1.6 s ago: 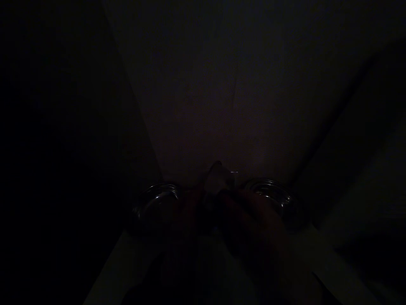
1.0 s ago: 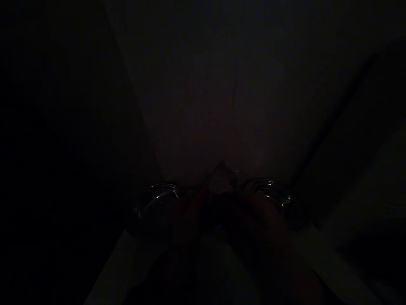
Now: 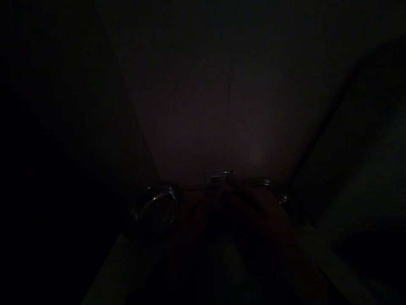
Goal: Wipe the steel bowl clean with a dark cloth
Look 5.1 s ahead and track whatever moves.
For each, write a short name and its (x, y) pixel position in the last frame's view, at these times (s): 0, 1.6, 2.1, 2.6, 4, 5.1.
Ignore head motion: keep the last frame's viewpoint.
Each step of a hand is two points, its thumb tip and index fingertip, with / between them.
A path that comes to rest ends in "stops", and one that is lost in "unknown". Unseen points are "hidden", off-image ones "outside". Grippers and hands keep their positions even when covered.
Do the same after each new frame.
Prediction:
steel bowl: (218, 202) hidden (217, 198) (220, 199) (225, 214) (222, 198)
dark green cloth: (225, 213) (219, 212) (218, 215) (218, 214) (241, 218) (218, 217)
right hand: (231, 209)/(224, 197) (226, 219)/(216, 212) (221, 223)/(211, 210) (225, 219)/(213, 207) (241, 198)/(233, 186) (221, 222)/(212, 210)

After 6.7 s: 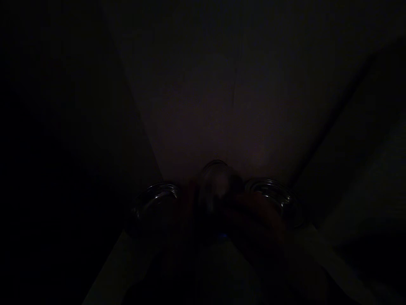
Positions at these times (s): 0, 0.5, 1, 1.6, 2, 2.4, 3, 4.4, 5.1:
steel bowl: (217, 197) (217, 197) (216, 196) (217, 191) (220, 192) (222, 199) (219, 198) (229, 199) (227, 202)
dark green cloth: (228, 208) (228, 207) (226, 210) (224, 211) (231, 211) (244, 214) (239, 214) (247, 215) (246, 219)
left hand: (191, 180)/(201, 186) (194, 181)/(205, 194) (196, 182)/(204, 194) (197, 182)/(208, 197) (203, 186)/(212, 200) (204, 191)/(211, 200) (203, 191)/(205, 190) (214, 197)/(216, 204) (216, 190)/(222, 202)
right hand: (234, 222)/(220, 210) (231, 213)/(223, 196) (230, 214)/(221, 201) (226, 211)/(219, 200) (231, 210)/(224, 195) (243, 199)/(233, 186) (240, 207)/(231, 192) (248, 193)/(240, 183) (244, 197)/(236, 187)

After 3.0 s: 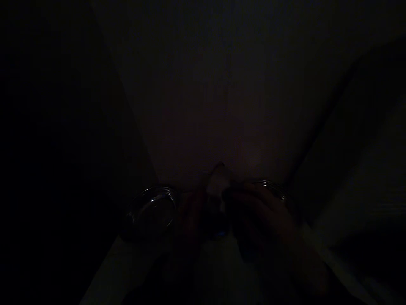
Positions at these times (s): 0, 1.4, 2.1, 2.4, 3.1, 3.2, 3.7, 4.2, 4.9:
steel bowl: (216, 200) (226, 201) (225, 204) (225, 200) (230, 212) (229, 213) (225, 200) (221, 198) (224, 194)
dark green cloth: (236, 215) (244, 216) (243, 220) (237, 231) (252, 231) (250, 232) (226, 225) (231, 237) (233, 235)
left hand: (201, 193)/(203, 193) (212, 198)/(214, 206) (214, 192)/(220, 204) (211, 193)/(215, 201) (224, 197)/(226, 209) (224, 197)/(227, 210) (213, 193)/(216, 209) (206, 192)/(212, 202) (212, 189)/(218, 203)
right hand: (237, 208)/(228, 194) (245, 194)/(237, 184) (241, 198)/(233, 188) (227, 219)/(217, 210) (245, 196)/(238, 189) (243, 197)/(236, 191) (216, 230)/(209, 225) (225, 217)/(217, 204) (229, 215)/(222, 203)

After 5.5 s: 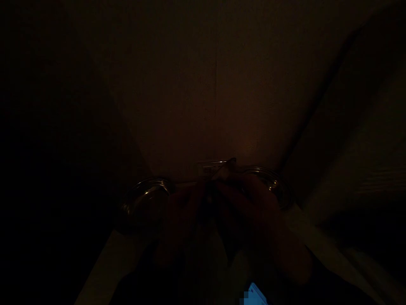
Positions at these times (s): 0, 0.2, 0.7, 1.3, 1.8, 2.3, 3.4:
steel bowl: (218, 185) (217, 192) (217, 194) (220, 192) (218, 193) (217, 192) (210, 195)
dark green cloth: (228, 220) (239, 207) (236, 213) (251, 204) (240, 209) (235, 217) (254, 200)
left hand: (204, 180)/(210, 194) (206, 182)/(212, 194) (207, 181)/(212, 199) (201, 182)/(206, 194) (208, 182)/(212, 197) (207, 181)/(213, 195) (183, 173)/(196, 179)
right hand: (221, 198)/(216, 186) (239, 177)/(232, 169) (233, 188)/(226, 177) (245, 173)/(239, 170) (234, 185)/(228, 178) (228, 200)/(217, 192) (253, 172)/(245, 162)

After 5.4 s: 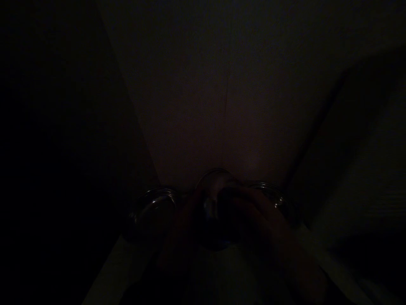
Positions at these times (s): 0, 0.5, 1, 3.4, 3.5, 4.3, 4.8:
steel bowl: hidden (214, 205) (215, 206) (217, 207) (215, 206) (210, 242) (207, 264)
dark green cloth: (229, 207) (226, 209) (230, 203) (264, 189) (255, 188) (226, 258) (217, 258)
right hand: (236, 208)/(226, 194) (241, 220)/(228, 209) (241, 216)/(227, 201) (270, 195)/(267, 180) (266, 198)/(262, 186) (238, 286)/(222, 259) (239, 274)/(223, 250)

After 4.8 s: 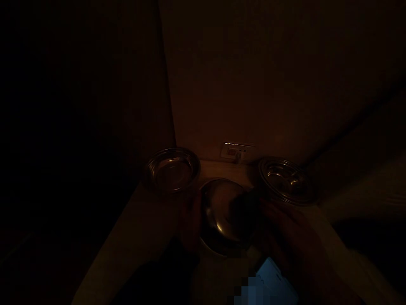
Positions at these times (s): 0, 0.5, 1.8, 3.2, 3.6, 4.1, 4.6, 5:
dark green cloth: (245, 213) (245, 219) (238, 218) (242, 230) (239, 219) (240, 229) (240, 225) (237, 201)
left hand: (201, 197)/(202, 194) (197, 190)/(203, 193) stops
right hand: (267, 228)/(256, 206) (248, 252)/(233, 234) (225, 249)/(214, 233) (235, 269)/(214, 254) (223, 248)/(208, 231) (234, 271)/(211, 255) (226, 262)/(209, 244) (234, 211)/(225, 193)

